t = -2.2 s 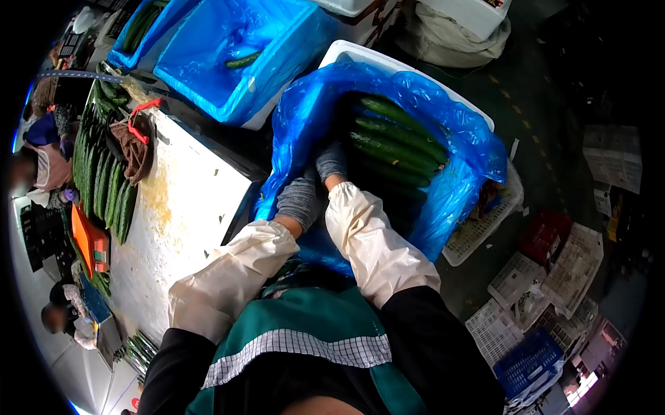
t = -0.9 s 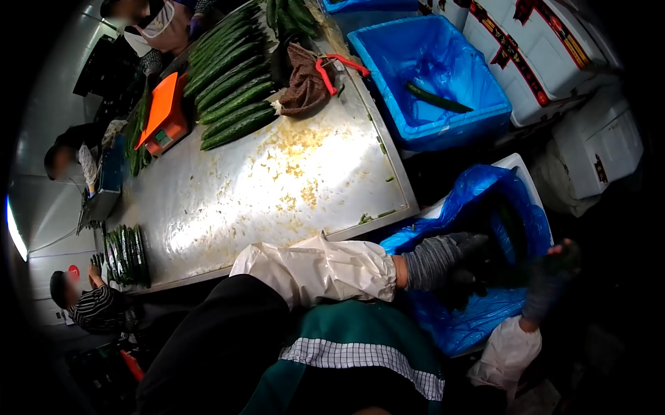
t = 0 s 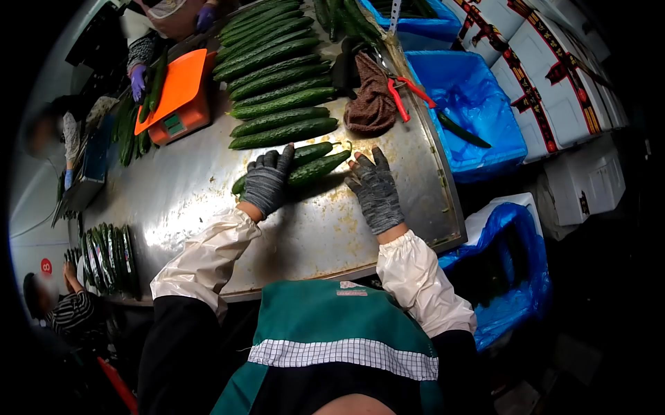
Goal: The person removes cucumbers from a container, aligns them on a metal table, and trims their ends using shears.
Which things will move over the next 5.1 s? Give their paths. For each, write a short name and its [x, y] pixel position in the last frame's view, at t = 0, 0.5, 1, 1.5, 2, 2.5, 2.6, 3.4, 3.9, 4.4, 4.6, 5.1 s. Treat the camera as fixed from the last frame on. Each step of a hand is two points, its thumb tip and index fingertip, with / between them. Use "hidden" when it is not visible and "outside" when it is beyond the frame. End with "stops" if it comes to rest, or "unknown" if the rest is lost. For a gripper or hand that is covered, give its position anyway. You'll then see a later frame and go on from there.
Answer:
pair of green cucumbers: [299, 166] [310, 150] [303, 148] [293, 140] stops
long slender cucumber: hidden hidden hidden [455, 285] [502, 297] [484, 308] [482, 308] [508, 295] [395, 235] [309, 190] [313, 185] [338, 182]
thick green cucumber: hidden hidden hidden hidden hidden hidden hidden [533, 274] [437, 208] [315, 170] [314, 160] [322, 156]
left hand: [287, 184]/[291, 144] [292, 160]/[305, 133] [285, 162]/[297, 135] [414, 227]/[436, 205] [484, 257]/[496, 241] [492, 242]/[496, 231] [491, 249]/[497, 233] [519, 303]/[531, 270] [403, 256]/[436, 197] [303, 199]/[319, 156] [303, 194]/[317, 154] [306, 192]/[324, 152]
right hand: [364, 168]/[374, 147] [480, 268]/[481, 258] [460, 289]/[467, 275] [455, 278]/[458, 267] [524, 286]/[527, 285] [517, 306]/[516, 303] [517, 306]/[515, 302] [543, 284]/[540, 273] [447, 208]/[431, 196] [346, 171]/[329, 165] [344, 171]/[331, 170] [507, 264]/[502, 260]

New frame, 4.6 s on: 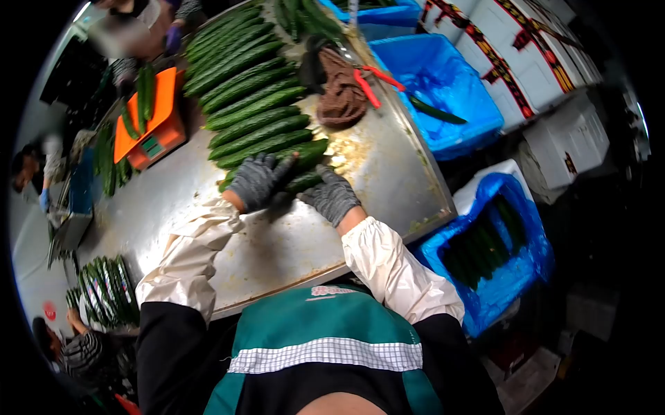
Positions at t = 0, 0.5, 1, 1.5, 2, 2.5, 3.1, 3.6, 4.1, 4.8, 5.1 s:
long slender cucumber: [294, 184] [310, 175] [286, 188] stops
thick green cucumber: [291, 159] [293, 153] [276, 166] stops
bunch of three cucumbers: hidden hidden hidden hidden hidden [495, 223] [504, 231] [525, 236] [556, 261] [324, 217] [301, 212]
left hand: [285, 193]/[293, 152] [288, 191]/[299, 149] [487, 256]/[496, 247] [490, 197]/[487, 186] [493, 189]/[488, 185] [491, 200]/[489, 206] [515, 212]/[513, 217] [549, 227]/[539, 219] [529, 229]/[522, 218] [230, 254]/[217, 215] [285, 257]/[271, 207]
right hand: [322, 165]/[310, 166] [502, 231]/[496, 228] [513, 243]/[517, 243] [513, 245]/[515, 246] [512, 248]/[507, 245] [505, 229]/[514, 215] [503, 225]/[512, 209] [528, 226]/[532, 220] [588, 256]/[596, 252] [393, 168]/[394, 162] [339, 177]/[342, 175]

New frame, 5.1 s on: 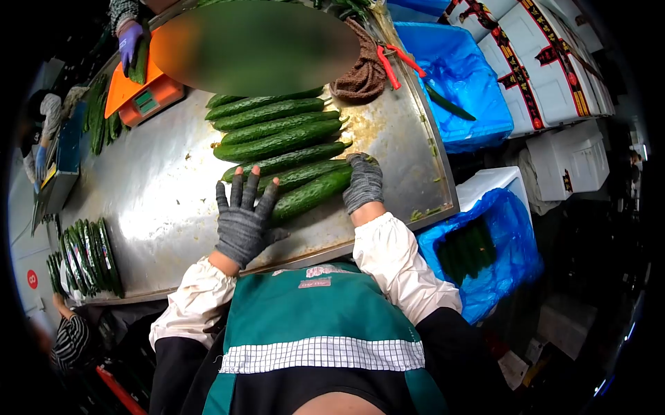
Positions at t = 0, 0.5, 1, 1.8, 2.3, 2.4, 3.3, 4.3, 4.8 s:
large green cucumber: hidden hidden hidden hidden hidden hidden hidden [387, 216] [337, 206]
pair of green cucumbers: hidden hidden hidden hidden hidden hidden [499, 252] [413, 255] [336, 230]
left hand: [282, 234]/[275, 178] [273, 207]/[279, 177] [296, 219]/[294, 184] [437, 264]/[463, 237] [435, 261]/[460, 232] [434, 259]/[456, 230] [408, 245]/[426, 221] [357, 291]/[384, 285] [301, 242]/[317, 214]
right hand: [347, 154]/[350, 153] [357, 198]/[360, 182] [418, 218]/[429, 199] [457, 214]/[464, 200] [459, 204]/[461, 197] [463, 214]/[467, 203] [505, 250]/[511, 251] [497, 180]/[479, 176] [393, 186]/[379, 187]

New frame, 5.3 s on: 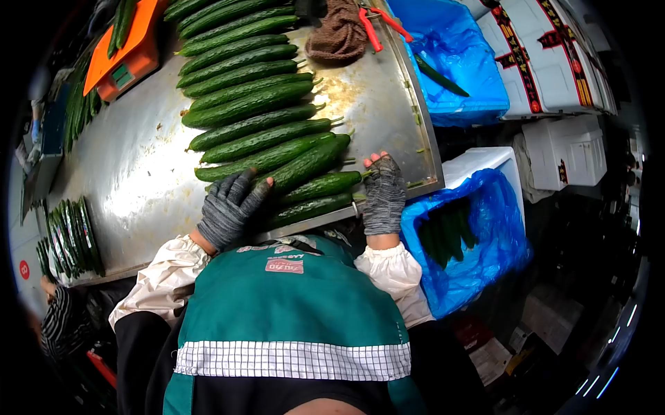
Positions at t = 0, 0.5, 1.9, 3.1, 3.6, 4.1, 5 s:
large green cucumber: [298, 171] [289, 171] [242, 51] [232, 54] stops
red-handled shears: [369, 16] [369, 16] [369, 16] [360, 62] [314, 56] [316, 53] [346, 114]
left hand: [255, 205]/[273, 180] [238, 206]/[254, 183] [206, 69]/[210, 38] [169, 59]/[173, 64] [173, 58]/[169, 64] [156, 69]/[154, 75] [183, 100]/[182, 94]
right hand: [390, 162]/[384, 154] [378, 187]/[384, 175] [386, 63]/[402, 42] [378, 95]/[369, 95] [321, 75]/[322, 79] [324, 76]/[327, 72] [364, 150]/[369, 144]

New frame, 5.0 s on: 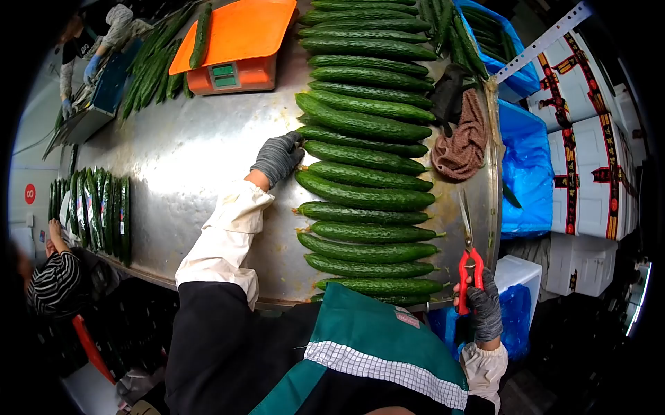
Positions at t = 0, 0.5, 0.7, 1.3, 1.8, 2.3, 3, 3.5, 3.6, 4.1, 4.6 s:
red-handled shears: [471, 257] [467, 244] [461, 229] [445, 217] [463, 230] [462, 269] [456, 256] [464, 238] [465, 238] [464, 239] [472, 242]
left hand: [300, 150]/[300, 141] [302, 159]/[304, 161] [304, 160]/[303, 163] [306, 164]/[301, 162] [287, 158]/[285, 160] [293, 175]/[301, 169] [290, 163]/[290, 160] [275, 181]/[276, 181] [272, 185]/[275, 182] [272, 189]/[278, 187] [269, 190]/[272, 191]
right hand: [472, 286]/[471, 276] [469, 271]/[464, 261] [462, 252]/[459, 237] [446, 244]/[447, 227] [463, 256]/[466, 238] [458, 296]/[460, 276] [448, 282]/[451, 266] [462, 260]/[459, 246] [465, 260]/[460, 246] [461, 261]/[458, 248] [461, 267]/[467, 252]

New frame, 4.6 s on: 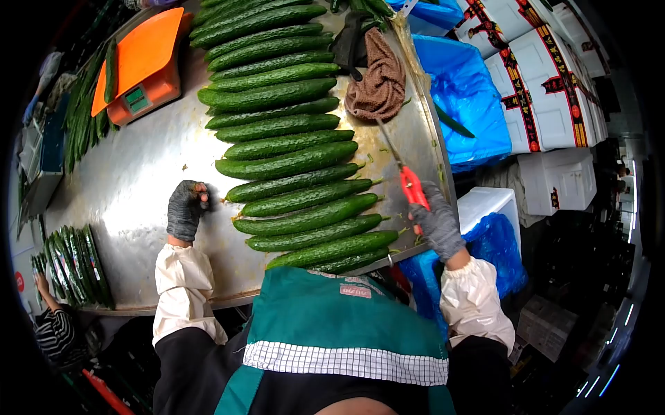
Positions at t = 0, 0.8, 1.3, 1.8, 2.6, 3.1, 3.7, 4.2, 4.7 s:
red-handled shears: [408, 178] [398, 215] [413, 219] [415, 249] [406, 248] [402, 232] [423, 251] [410, 257] [407, 251]
left hand: [194, 189]/[198, 189] [203, 190]/[207, 193] [220, 195]/[221, 190] [227, 197]/[227, 203] [240, 213]/[239, 210] [216, 207]/[219, 210] [227, 227]/[234, 213] [230, 220]/[229, 215] [219, 226]/[221, 225]
right hand: [409, 209]/[413, 192] [407, 239]/[403, 226] [418, 247]/[419, 231] [421, 276]/[420, 256] [410, 276]/[411, 259] [408, 259]/[407, 242] [427, 279]/[427, 261] [414, 285]/[413, 268] [411, 277]/[412, 261]

